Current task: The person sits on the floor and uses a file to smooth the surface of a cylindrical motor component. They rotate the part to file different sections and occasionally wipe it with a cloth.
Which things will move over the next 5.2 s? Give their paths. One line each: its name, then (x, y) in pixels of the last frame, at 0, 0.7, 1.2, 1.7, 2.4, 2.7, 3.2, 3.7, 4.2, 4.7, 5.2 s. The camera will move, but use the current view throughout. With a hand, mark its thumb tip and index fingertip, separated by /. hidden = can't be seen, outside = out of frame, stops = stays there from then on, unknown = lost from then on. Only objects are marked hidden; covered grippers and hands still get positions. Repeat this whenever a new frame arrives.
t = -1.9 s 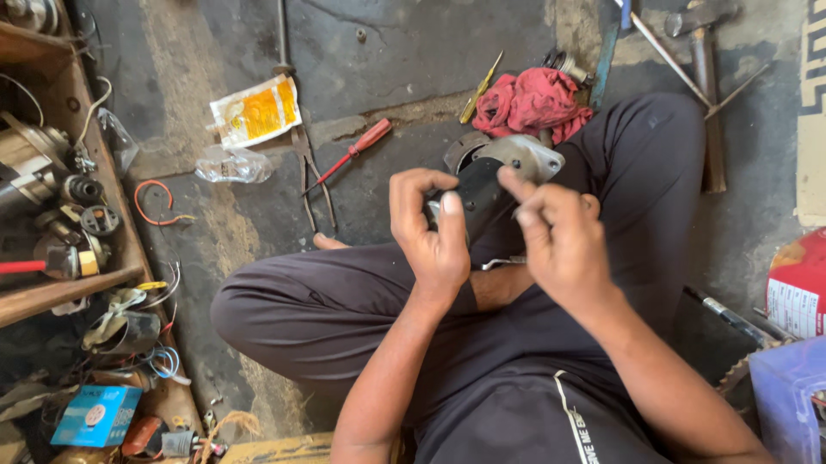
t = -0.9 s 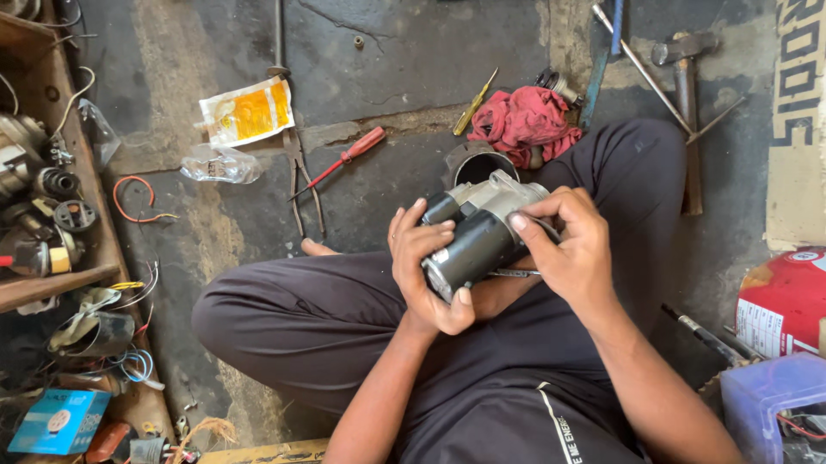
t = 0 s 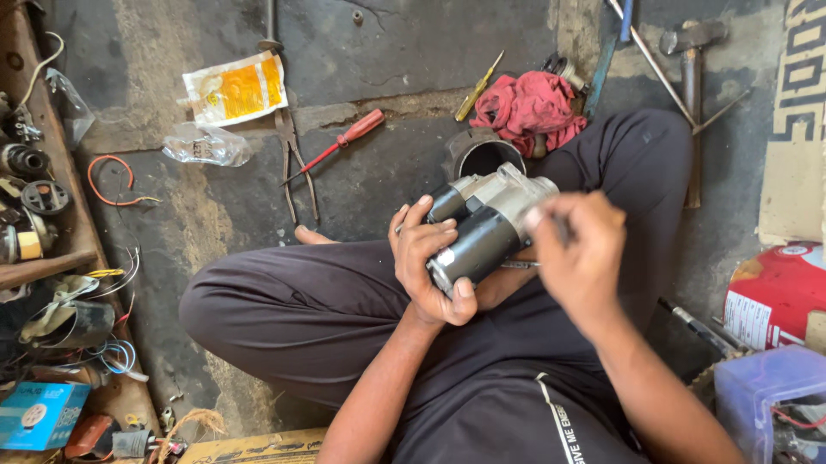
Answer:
small dark piece of sandpaper: (560, 228) (557, 233) (571, 223) (587, 212) (570, 232) (581, 216) (583, 221) (587, 218) (590, 214) (592, 206) (587, 207)
left hand: (469, 273)/(450, 232) (468, 275)/(451, 233) (467, 273)/(450, 232) (474, 271)/(454, 229) (476, 267)/(453, 225) (477, 266)/(454, 226) (478, 267)/(454, 225) (479, 264)/(455, 225) stops
right hand: (533, 213)/(543, 214) (533, 207)/(547, 210) (541, 201)/(554, 207) (556, 196)/(562, 204) (542, 214)/(550, 213) (551, 202)/(559, 202) (549, 206)/(558, 205) (553, 203)/(561, 204) (554, 206)/(561, 206) (551, 202)/(558, 198) (541, 206)/(549, 200)

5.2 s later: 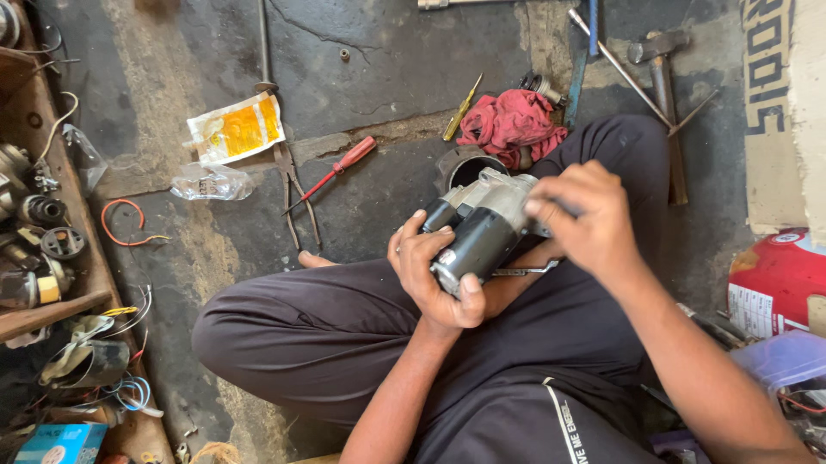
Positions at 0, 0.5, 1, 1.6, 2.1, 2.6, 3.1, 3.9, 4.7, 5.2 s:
black and silver starter motor: (483, 228) (483, 229) (482, 227) (480, 222) (478, 226) (474, 206) (469, 200) (477, 197) (475, 192) (474, 200)
small dark piece of sandpaper: (565, 209) (560, 212) (558, 212) (557, 205) (559, 205) (543, 206) (541, 180) (524, 204) (530, 165) (525, 164)
left hand: (474, 272)/(446, 236) (474, 273)/(446, 239) (473, 275)/(447, 240) (471, 271)/(445, 236) (472, 278)/(420, 233) (491, 248)/(446, 226) (494, 242)/(402, 217) (502, 240)/(461, 201) (498, 240)/(460, 194) (477, 191)/(454, 135)
right hand: (523, 211)/(530, 205) (520, 216)/(528, 208) (519, 211)/(524, 201) (527, 199)/(533, 193) (530, 200)/(539, 193) (516, 199)/(523, 190) (511, 180)/(519, 168) (493, 179)/(499, 167) (504, 170)/(515, 166) (501, 168)/(516, 151)

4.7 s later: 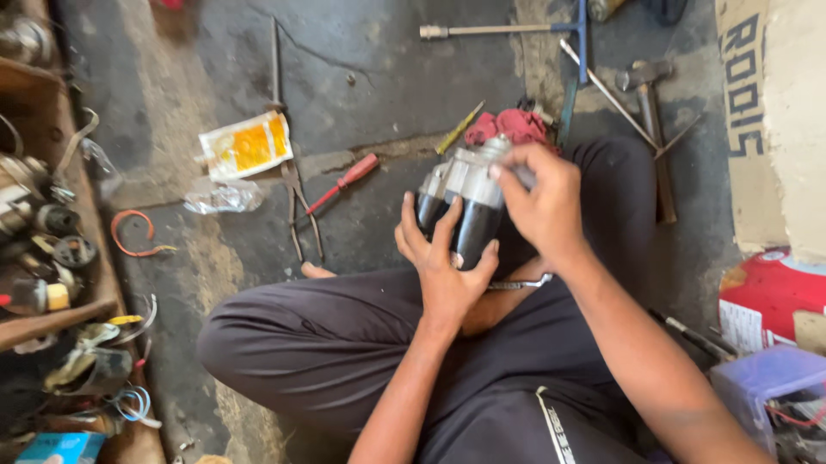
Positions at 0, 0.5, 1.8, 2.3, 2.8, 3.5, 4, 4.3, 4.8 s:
black and silver starter motor: (472, 201) (471, 210) (485, 196) (460, 196) (461, 171) (499, 196) (495, 202) stops
small dark piece of sandpaper: (523, 175) (518, 176) (523, 179) hidden hidden (532, 169) (533, 162) (537, 166) (548, 189)
left hand: (495, 247)/(458, 203) (474, 199)/(452, 150) (462, 172)/(452, 150) (430, 191)/(419, 166) (459, 204)/(453, 186) (480, 168)/(466, 146) (476, 173)/(464, 152) (477, 171)/(466, 149) (479, 172)/(470, 148)
right hand: (498, 180)/(508, 176) (496, 180)/(509, 164) (493, 176)/(544, 116) (441, 163)/(453, 116) (458, 181)/(484, 127) (503, 168)/(533, 115) (513, 174)/(518, 136) (511, 171)/(513, 135) (549, 169)/(554, 160)

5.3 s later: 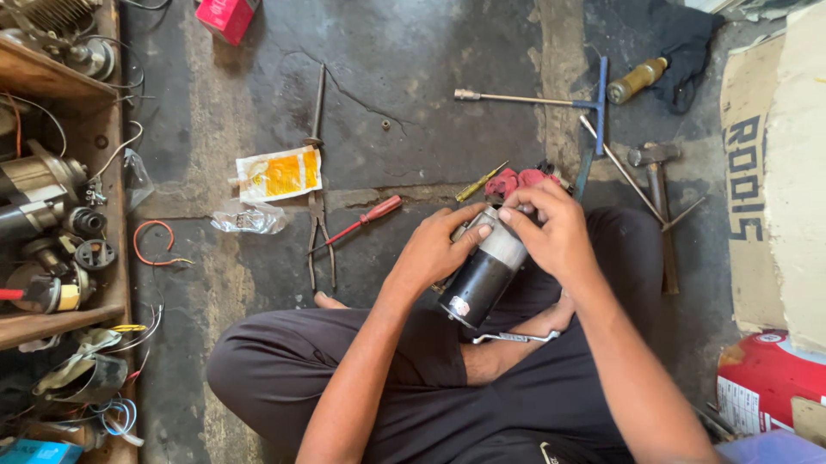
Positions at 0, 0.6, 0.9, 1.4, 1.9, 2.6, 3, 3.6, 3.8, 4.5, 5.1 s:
small dark piece of sandpaper: (530, 217) (548, 223) (557, 229) (552, 238) (543, 233) (527, 218) (543, 217) (535, 225) (513, 208) (541, 235) (542, 221)
left hand: (486, 231)/(482, 205) (486, 229)/(483, 202) (487, 231)/(483, 204) (483, 265)/(471, 204) (494, 256)/(476, 205) (508, 271)/(479, 210) (510, 271)/(479, 211) (510, 268)/(478, 209) stops
right hand: (511, 223)/(517, 213) (513, 221)/(518, 208) (516, 221)/(521, 204) (534, 231)/(550, 217) (551, 218)/(554, 215) (507, 224)/(517, 213) (515, 224)/(528, 213) (496, 214)/(506, 203) (492, 217)/(501, 206) (522, 230)/(530, 216) (524, 224)/(532, 209)

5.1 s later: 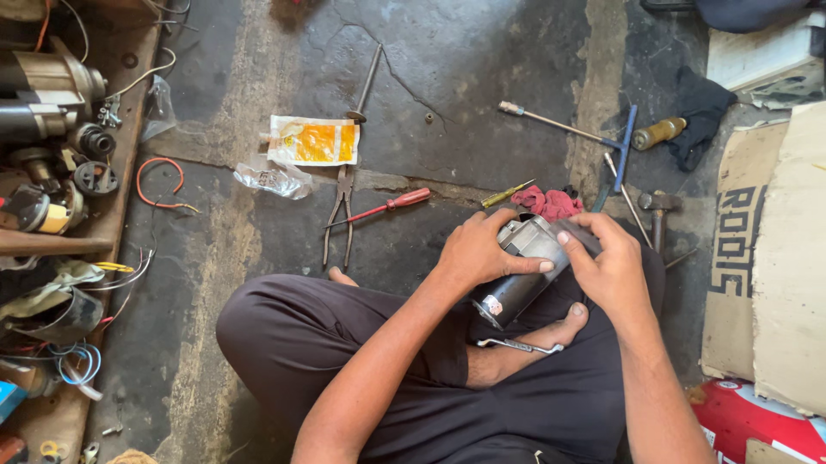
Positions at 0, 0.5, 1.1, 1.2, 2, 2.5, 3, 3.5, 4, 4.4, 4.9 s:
small dark piece of sandpaper: (580, 237) (577, 236) (565, 223) (579, 236) (572, 225) (565, 221) (564, 223) (575, 241) (574, 235) (575, 227) (579, 243)
left hand: (547, 273)/(518, 217) (547, 271)/(518, 216) (545, 270)/(515, 216) (545, 269)/(516, 215) (545, 267)/(513, 213) (545, 267)/(513, 215) (548, 290)/(509, 206) (541, 286)/(503, 207) (540, 284)/(501, 208) (542, 287)/(504, 210) (548, 289)/(519, 211)
right hand: (562, 236)/(571, 224) (552, 229)/(559, 221) (546, 223)/(555, 213) (545, 218)/(554, 209) (545, 218)/(554, 207) (546, 217)/(554, 209) (545, 218)/(554, 207) (554, 232)/(560, 223) (539, 220)/(548, 211) (544, 222)/(551, 209) (556, 242)/(568, 232)

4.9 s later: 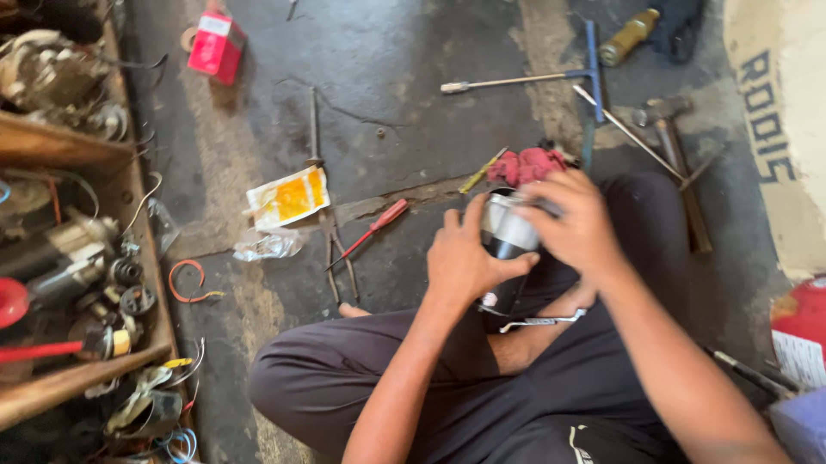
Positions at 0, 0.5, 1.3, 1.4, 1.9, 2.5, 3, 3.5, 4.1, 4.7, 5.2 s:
black and silver starter motor: (510, 249) (506, 243) (502, 237) (502, 241) (503, 236) (506, 235) (506, 235) (506, 234) (482, 243) (449, 229) (521, 209)
small dark piece of sandpaper: (546, 208) (612, 222) (548, 202) (560, 205) (578, 216) (565, 224) (566, 220) (637, 215) (584, 142) (577, 133) (582, 130)
left hand: (533, 264)/(482, 194) (529, 251)/(467, 199) (526, 239)/(453, 202) (524, 239)/(452, 202) (516, 265)/(481, 188) (516, 265)/(487, 188) (515, 266)/(488, 188) (527, 260)/(474, 193) (496, 234)/(455, 212) (465, 245)/(417, 192) (541, 231)/(471, 181)
right hand: (523, 214)/(530, 201) (586, 212)/(591, 208) (534, 195)/(535, 192) (534, 191)/(535, 187) (552, 210)/(558, 202) (536, 214)/(544, 206) (536, 210)/(544, 202) (612, 205)/(619, 198) (582, 168)/(595, 164) (569, 155)/(586, 154) (564, 152)/(568, 157)

